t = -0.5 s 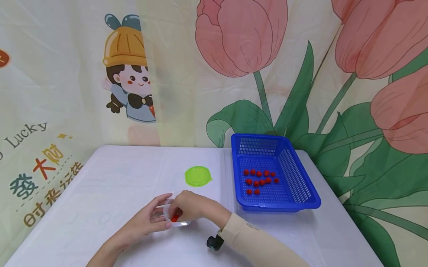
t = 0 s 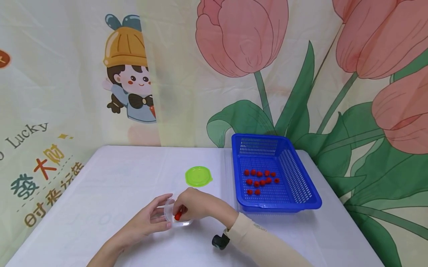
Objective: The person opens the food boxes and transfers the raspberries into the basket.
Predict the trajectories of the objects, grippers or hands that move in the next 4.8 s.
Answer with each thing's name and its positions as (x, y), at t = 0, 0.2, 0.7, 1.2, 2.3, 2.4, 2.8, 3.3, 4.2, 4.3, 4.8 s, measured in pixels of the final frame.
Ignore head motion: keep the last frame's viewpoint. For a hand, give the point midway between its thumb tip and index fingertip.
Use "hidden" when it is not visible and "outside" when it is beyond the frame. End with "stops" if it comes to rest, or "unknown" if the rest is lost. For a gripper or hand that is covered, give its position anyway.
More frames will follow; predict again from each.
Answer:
red raspberry: (178, 217) (182, 210) (200, 197) (234, 182) (263, 186) (264, 186) (264, 190) stops
right hand: (168, 215) (173, 210) (190, 198) (222, 184) (251, 185) (251, 186) (251, 188) (251, 189) (250, 187) (250, 185) (235, 180)

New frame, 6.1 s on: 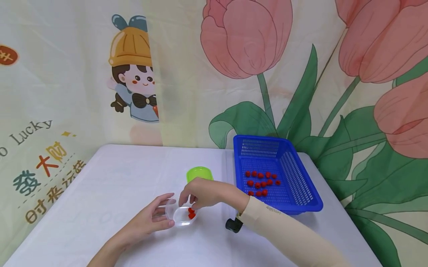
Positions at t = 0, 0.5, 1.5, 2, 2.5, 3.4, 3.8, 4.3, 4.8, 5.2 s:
red raspberry: (192, 216) (192, 216) hidden hidden hidden hidden (184, 217) (190, 210) (215, 192) (242, 182)
right hand: (176, 206) (173, 212) (172, 215) (173, 217) (173, 218) (173, 218) (174, 217) (180, 209) (204, 193) (230, 182)

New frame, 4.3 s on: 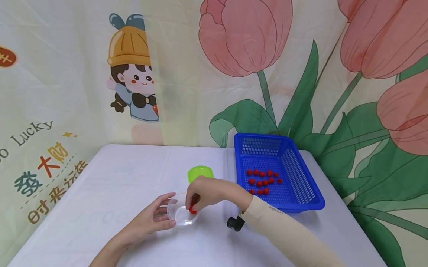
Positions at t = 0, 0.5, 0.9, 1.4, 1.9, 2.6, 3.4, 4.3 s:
red raspberry: (191, 209) (215, 191) (242, 181) (262, 183) (269, 184) (273, 188) (273, 190) (274, 192)
right hand: (180, 208) (204, 192) (230, 182) (251, 182) (258, 184) (261, 187) (259, 188) (240, 182)

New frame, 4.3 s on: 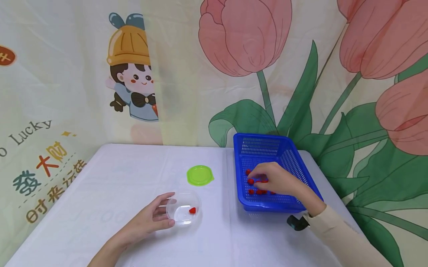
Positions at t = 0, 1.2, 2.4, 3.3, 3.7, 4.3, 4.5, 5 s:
red raspberry: (193, 211) (193, 211) hidden hidden hidden hidden (187, 213) (185, 217)
right hand: (239, 182) (177, 204) (170, 215) (171, 216) stops

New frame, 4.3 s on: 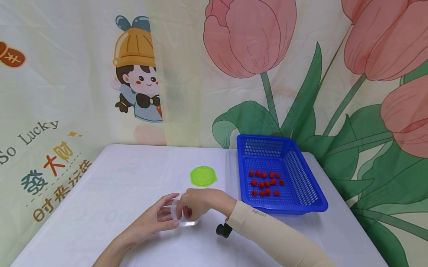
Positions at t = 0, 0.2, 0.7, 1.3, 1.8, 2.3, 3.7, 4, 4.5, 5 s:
red raspberry: hidden (191, 214) (189, 217) (188, 218) (195, 210) (211, 198) (279, 186) (283, 188) (282, 190) (283, 192)
right hand: (176, 217) (177, 217) (176, 218) (178, 216) (185, 208) (201, 196) (268, 184) (270, 185) (269, 188) (269, 190)

